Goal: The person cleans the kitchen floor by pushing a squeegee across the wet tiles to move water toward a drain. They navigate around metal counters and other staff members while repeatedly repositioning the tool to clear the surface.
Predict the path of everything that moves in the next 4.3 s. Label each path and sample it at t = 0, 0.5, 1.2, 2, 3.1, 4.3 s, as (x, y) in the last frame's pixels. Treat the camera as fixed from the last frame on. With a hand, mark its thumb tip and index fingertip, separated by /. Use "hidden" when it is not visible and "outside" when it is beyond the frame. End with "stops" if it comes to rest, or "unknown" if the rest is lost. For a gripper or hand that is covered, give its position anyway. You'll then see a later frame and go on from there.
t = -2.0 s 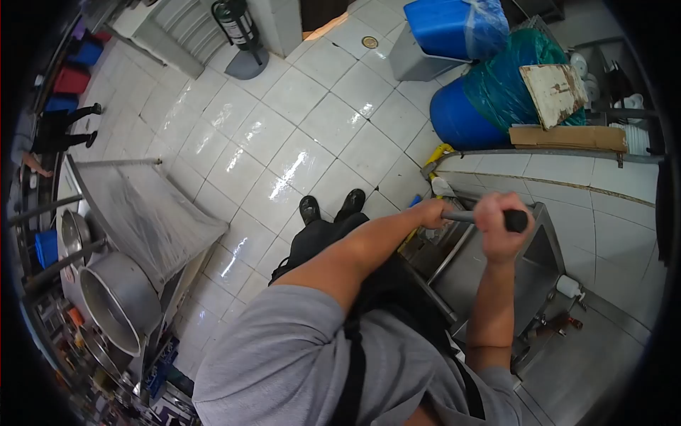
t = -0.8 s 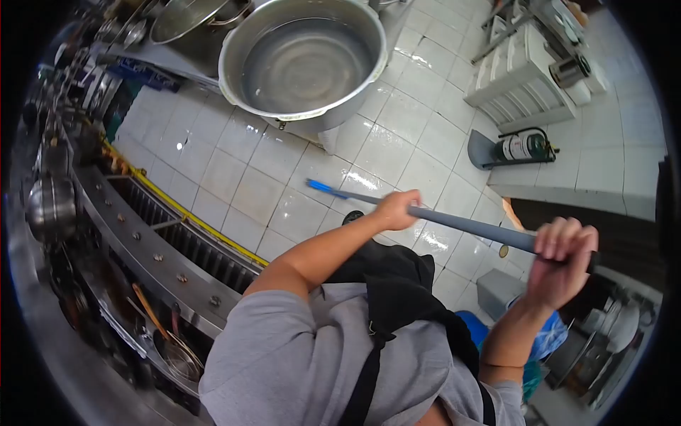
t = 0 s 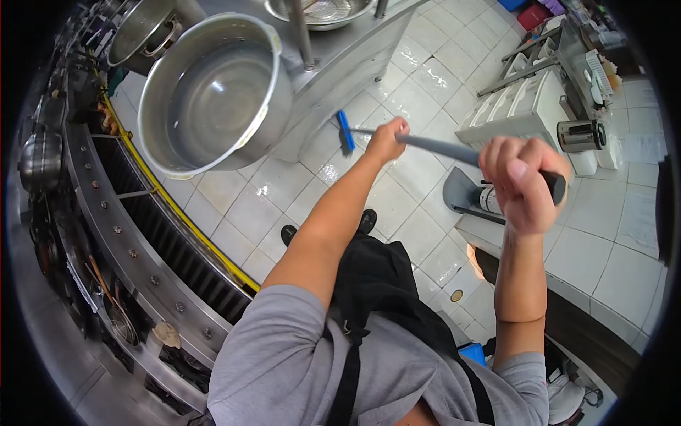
blue floor squeegee with gray handle: (424, 144) (408, 154) (495, 33) (552, 104) (514, 72) (540, 235)
gray long-handled dustpan: (458, 191) (458, 191) (458, 191) (458, 191) (460, 192) (455, 286)
left hand: (407, 134)/(405, 134) (389, 171)/(387, 170) (482, 72)/(482, 67) (520, 139)/(519, 137) (519, 89)/(514, 87) (538, 251)/(530, 247)
right hand: (525, 164)/(531, 188) (512, 82)/(507, 104) unknown

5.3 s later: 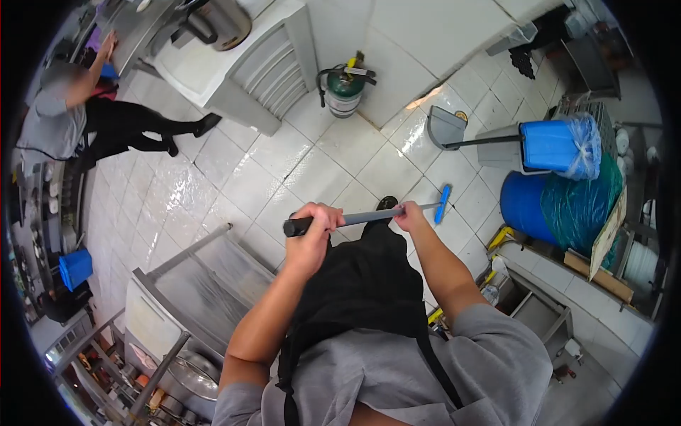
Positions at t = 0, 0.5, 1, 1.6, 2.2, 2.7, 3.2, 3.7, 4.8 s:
blue floor squeegee with gray handle: (383, 214) (164, 221) (205, 216) (196, 220) (104, 253) (86, 208) (86, 181) (87, 160) (64, 173)
left hand: (315, 208)/(320, 224) (68, 277)/(82, 292) (132, 268)/(142, 272) (140, 280)/(145, 281) (63, 326)/(72, 331) (35, 230)/(40, 237) (37, 204)/(39, 210) (45, 195)/(48, 199) (26, 202)/(30, 204)
right hand: (404, 202)/(403, 201) (189, 205)/(188, 210) (244, 191)/(243, 193) (233, 190)/(234, 189) (136, 231)/(138, 231) (119, 212)/(120, 212) (119, 183)/(120, 183) (122, 152)/(123, 152) (82, 180)/(83, 180)

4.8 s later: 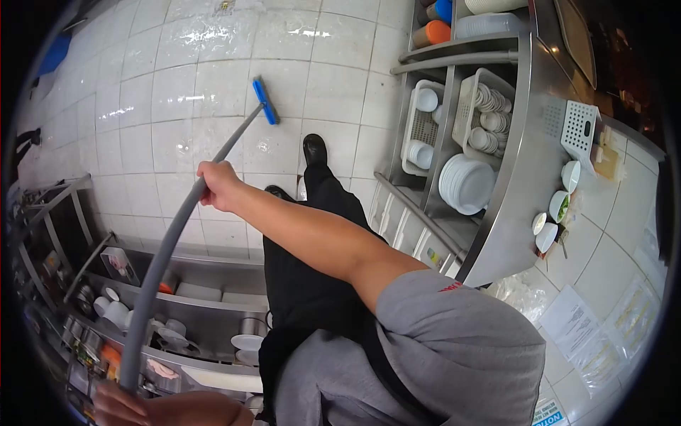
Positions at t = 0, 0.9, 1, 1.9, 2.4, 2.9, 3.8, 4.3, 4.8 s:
blue floor squeegee with gray handle: (195, 196) (253, 81) (292, 82) (240, 31) outside outside outside outside (101, 6)
right hand: (202, 170)/(204, 174) (256, 89)/(257, 93) (304, 90)/(306, 93) (296, 39)/(295, 41) outside/(260, 2) outside outside outside (168, 6)/(176, 14)

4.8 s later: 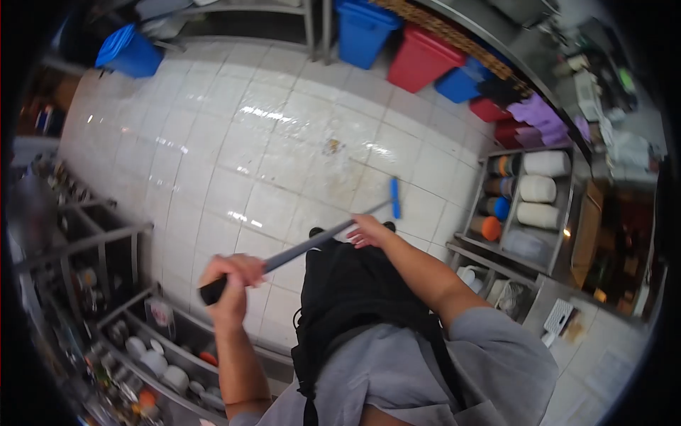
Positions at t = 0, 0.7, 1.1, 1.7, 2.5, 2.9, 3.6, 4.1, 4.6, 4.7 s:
blue floor squeegee with gray handle: (332, 232) (424, 235) (357, 178) (351, 194) (424, 165) (545, 176) (401, 73) (529, 78) (527, 89) (534, 94)
left hand: (241, 275)/(244, 278) (422, 223)/(417, 223) (375, 186)/(373, 185) (364, 185)/(349, 191) (391, 163)/(381, 166) (518, 196)/(516, 194) (370, 93)/(360, 96) (496, 97)/(492, 94) (556, 69)/(547, 72) (558, 64)/(546, 68)
right hand: (351, 216)/(352, 221) (471, 270)/(474, 287) (294, 158)/(321, 176) (464, 270)/(466, 267) (495, 179)/(496, 186) (631, 190)/(616, 192) (475, 56)/(480, 61) (611, 92)/(591, 80) (505, 98)/(505, 99) (512, 107)/(512, 108)

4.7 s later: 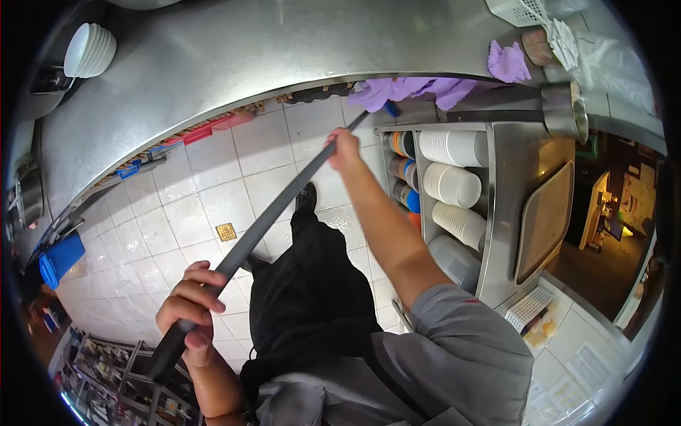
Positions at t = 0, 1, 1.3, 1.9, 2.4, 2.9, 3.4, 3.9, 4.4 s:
blue floor squeegee with gray handle: (318, 162) (192, 254) (196, 295) (125, 350) (132, 300) (80, 317) (83, 296) (78, 319) (89, 326)
left hand: (201, 339)/(208, 312) outside/(155, 415) (147, 410)/(147, 405) (109, 414)/(116, 415) (103, 360)/(105, 361) unknown
right hand: (334, 130)/(335, 131) (199, 227)/(201, 226) (233, 245)/(235, 247) (143, 328)/(144, 327) (167, 251)/(169, 248) (106, 299)/(106, 297) (111, 266)/(111, 265) (105, 286)/(104, 283) (113, 293)/(114, 293)

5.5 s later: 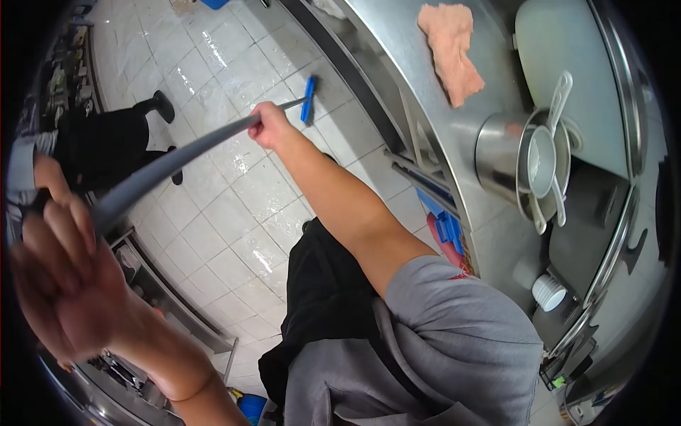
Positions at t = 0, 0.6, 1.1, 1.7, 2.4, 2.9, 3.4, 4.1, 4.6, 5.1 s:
blue floor squeegee with gray handle: (240, 126) (198, 98) (173, 255) (292, 399) (314, 374) (323, 379) (283, 362) (316, 351) (193, 307) (157, 197)
right hand: (256, 114)/(258, 115) (236, 103)/(238, 103) (207, 216)/(224, 233) outside outside (289, 422)/(297, 419) outside (268, 385)/(288, 384) outside (81, 363)/(83, 361)

